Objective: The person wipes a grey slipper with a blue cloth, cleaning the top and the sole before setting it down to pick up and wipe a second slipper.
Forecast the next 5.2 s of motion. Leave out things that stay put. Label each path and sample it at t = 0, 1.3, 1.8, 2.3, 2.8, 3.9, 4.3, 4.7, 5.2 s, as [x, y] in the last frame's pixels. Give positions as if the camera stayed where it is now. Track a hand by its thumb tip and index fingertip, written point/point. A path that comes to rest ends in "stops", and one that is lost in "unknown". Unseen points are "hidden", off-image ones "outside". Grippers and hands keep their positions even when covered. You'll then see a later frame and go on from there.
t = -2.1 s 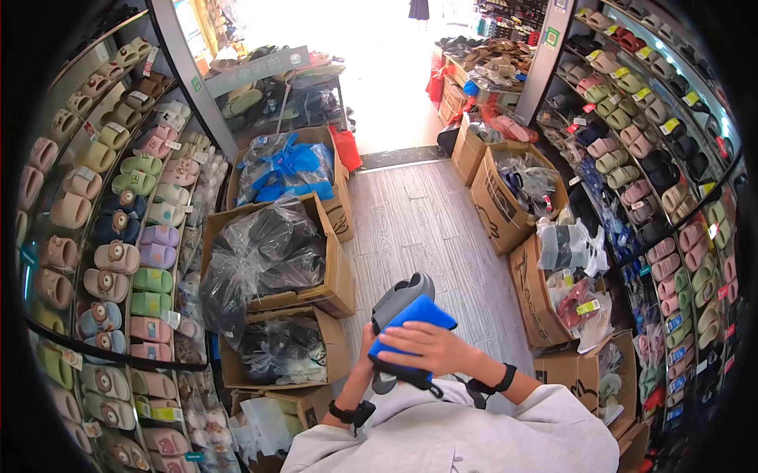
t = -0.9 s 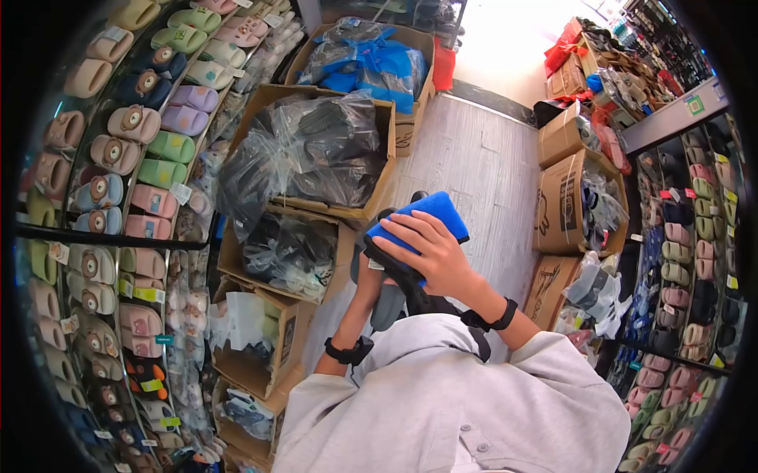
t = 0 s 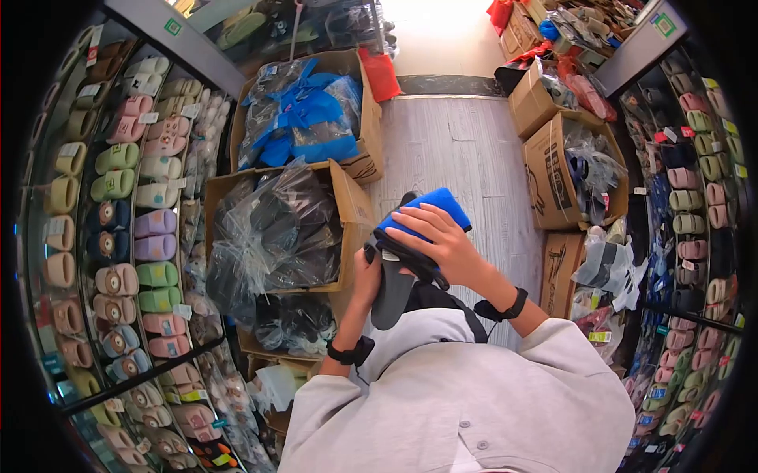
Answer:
pair of grey slippers: [392, 272] [358, 167] [350, 153] [342, 126] [306, 115] [344, 263] [386, 334] [379, 385] [392, 424]
blue cloth with black trim: [423, 225] [363, 100] [351, 82] [319, 53] [311, 68] [304, 238] [334, 350] [400, 393] [341, 471]
left hand: [380, 247]/[385, 247] [350, 150]/[353, 142] [341, 140]/[346, 135] [327, 110]/[326, 111] [310, 118]/[303, 122] [341, 277]/[310, 280] [381, 349]/[361, 357] [401, 381]/[392, 379] [394, 434]/[389, 429]
right hand: [401, 267]/[389, 229] [350, 137]/[334, 105] [343, 114]/[325, 88] [321, 82]/[295, 65] [337, 78]/[308, 79] [356, 234]/[321, 264] [379, 345]/[348, 373] [435, 365]/[436, 399] [362, 466]/outside

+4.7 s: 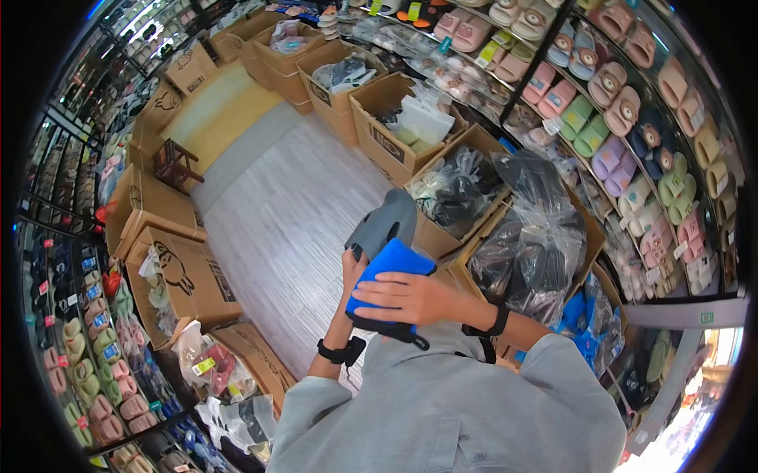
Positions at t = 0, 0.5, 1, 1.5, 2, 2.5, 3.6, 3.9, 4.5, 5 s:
pair of grey slippers: [383, 234] [337, 203] [314, 123] [323, 108] [310, 75] [293, 71] [325, 51] [341, 51] [334, 61] [351, 45]
blue cloth with black trim: [390, 281] [357, 131] [321, 104] [349, 37] [349, 48] [295, 36] [362, 36] [376, 35] [365, 19] [328, 21]
left hand: [369, 255]/[376, 249] [326, 194]/[334, 194] [321, 140]/[323, 134] [330, 99]/[332, 96] [309, 70]/[318, 60] [297, 67]/[303, 66] [323, 48]/[335, 43] [341, 45]/[350, 46] [344, 50]/[354, 47] [340, 44]/[348, 46]
right hand: [383, 328]/[359, 307] [343, 156]/[339, 126] [309, 137]/[294, 112] [337, 53]/[335, 36] [357, 34]/[358, 47] [274, 55]/[281, 38] [371, 25]/[365, 35] [377, 27]/[376, 36] [344, 27]/[351, 12] [314, 30]/[310, 19]

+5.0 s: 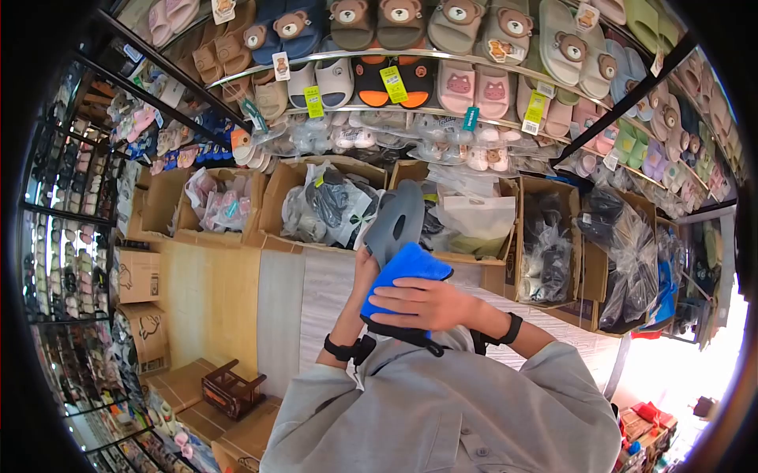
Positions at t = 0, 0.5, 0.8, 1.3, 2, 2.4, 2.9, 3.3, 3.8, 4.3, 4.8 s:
pair of grey slippers: [394, 232] [325, 253] [283, 220] [245, 243] [280, 247] [278, 231] [289, 232] [275, 213] [240, 240] [203, 295] [199, 302]
blue cloth with black trim: [405, 287] [335, 199] [266, 248] [235, 247] [248, 210] [273, 219] [279, 175] [292, 171] [221, 214] [171, 264] [179, 316]
left hand: [383, 246]/[388, 233] [310, 234]/[311, 214] [276, 240]/[276, 223] [245, 250]/[259, 239] [278, 233]/[290, 221] [277, 231]/[286, 220] [286, 226]/[289, 217] [288, 239]/[251, 215] [222, 245]/[233, 233] [185, 299]/[203, 278] [191, 321]/[197, 303]
right hand: [406, 324]/[377, 312] [317, 222]/[308, 189] [267, 292]/[244, 264] [248, 265]/[224, 270] [249, 250]/[234, 222] [284, 242]/[262, 251] [272, 181]/[271, 163] [289, 173]/[290, 172] [218, 224]/[217, 200] [181, 284]/[162, 274] [189, 341]/[172, 333]

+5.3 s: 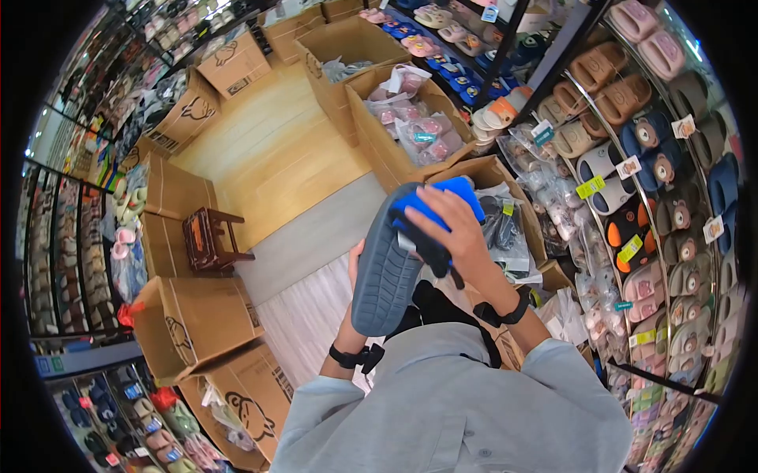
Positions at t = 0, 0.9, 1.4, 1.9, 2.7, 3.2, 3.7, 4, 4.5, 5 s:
pair of grey slippers: [388, 260] [401, 209] [455, 160] [464, 157] [463, 177] [471, 154] [467, 162] [466, 163] [472, 159] [479, 157]
blue cloth with black trim: [437, 216] [459, 187] [492, 164] [516, 139] [522, 145] [498, 162] [507, 151] [513, 144] [515, 146] [517, 135]
left hand: [361, 238]/[394, 229] [368, 195]/[400, 188] [424, 152]/[456, 158] [442, 140]/[466, 142] [442, 154]/[466, 161] [453, 141]/[476, 144] [453, 146]/[477, 149] [453, 144]/[477, 146] [460, 140]/[483, 145] [470, 139]/[481, 143]
right hand: [426, 238]/[408, 211] [451, 215]/[426, 193] [479, 189]/[464, 164] [509, 162]/[498, 133] [502, 165]/[505, 132] [491, 188]/[475, 168] [493, 175]/[484, 147] [508, 168]/[492, 145] [509, 171]/[495, 150] [497, 160]/[498, 126]

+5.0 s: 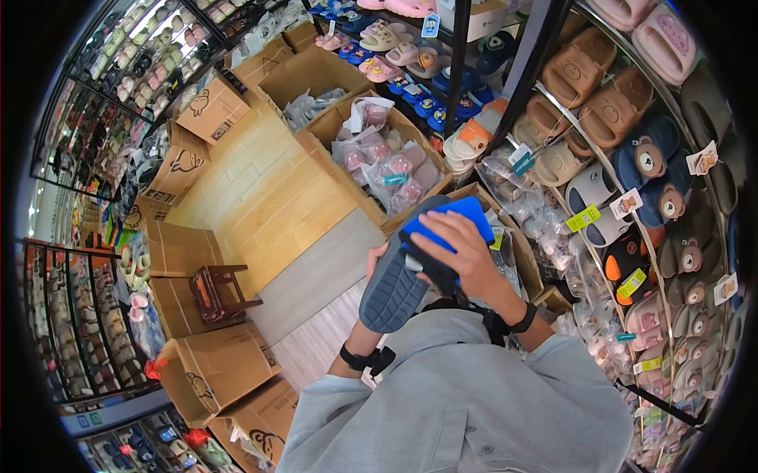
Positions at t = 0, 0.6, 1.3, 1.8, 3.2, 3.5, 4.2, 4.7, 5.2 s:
pair of grey slippers: [403, 267] [404, 268] [402, 269] [414, 264] [421, 245] [423, 209] [447, 198] [480, 202] [493, 224]
blue cloth with black trim: [447, 234] [454, 233] [445, 245] [472, 226] [478, 214] [447, 223] [475, 213] [511, 226] [536, 254]
left hand: [386, 251]/[409, 242] [388, 240]/[414, 240] [383, 246]/[411, 240] [390, 244]/[423, 242] [411, 215]/[439, 220] [416, 193]/[440, 204] [448, 178]/[470, 198] [472, 238]/[491, 194] [486, 264]/[508, 212]
right hand: [421, 272]/[415, 235] [422, 260]/[423, 222] [414, 280]/[413, 240] [446, 245]/[452, 206] [443, 238]/[454, 197] [418, 256]/[413, 221] [430, 236]/[448, 197] [458, 239]/[485, 199] [488, 271]/[509, 233]

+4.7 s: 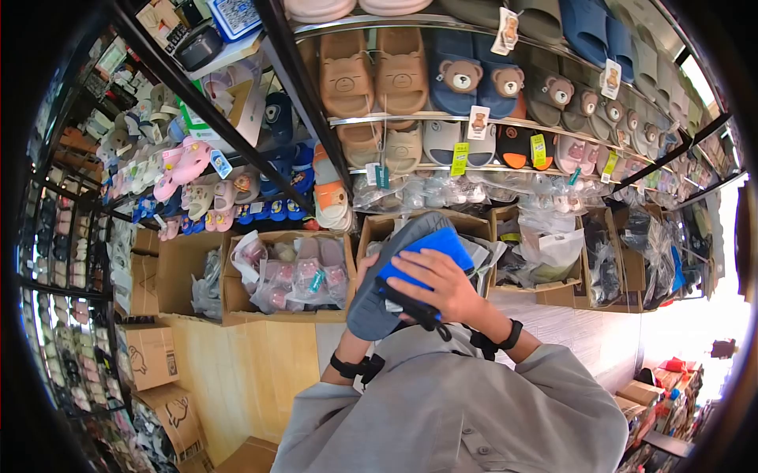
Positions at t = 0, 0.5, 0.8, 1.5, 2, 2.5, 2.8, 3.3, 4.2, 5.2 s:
pair of grey slippers: [388, 271] [412, 270] [423, 266] [428, 261] [431, 280] [424, 304] [447, 290] [426, 329] [434, 338] [425, 290]
blue cloth with black trim: [425, 268] [460, 259] [464, 271] [459, 277] [469, 283] [482, 283] [456, 318] [484, 306] [480, 320] [478, 253]
left hand: [411, 298]/[389, 256] [437, 297]/[411, 251] [443, 292]/[422, 254] [429, 279]/[417, 252] [449, 303]/[433, 269] [443, 309]/[428, 276] [429, 313]/[432, 285] [423, 303]/[443, 293] [434, 327]/[449, 309] [411, 259]/[437, 260]
right hand: [405, 313]/[391, 278] [444, 304]/[429, 275] [450, 312]/[434, 287] [443, 319]/[428, 293] [451, 325]/[437, 298] [450, 320]/[453, 282] [442, 351]/[423, 336] [451, 335]/[457, 302] [450, 360]/[449, 330] [448, 294]/[444, 254]

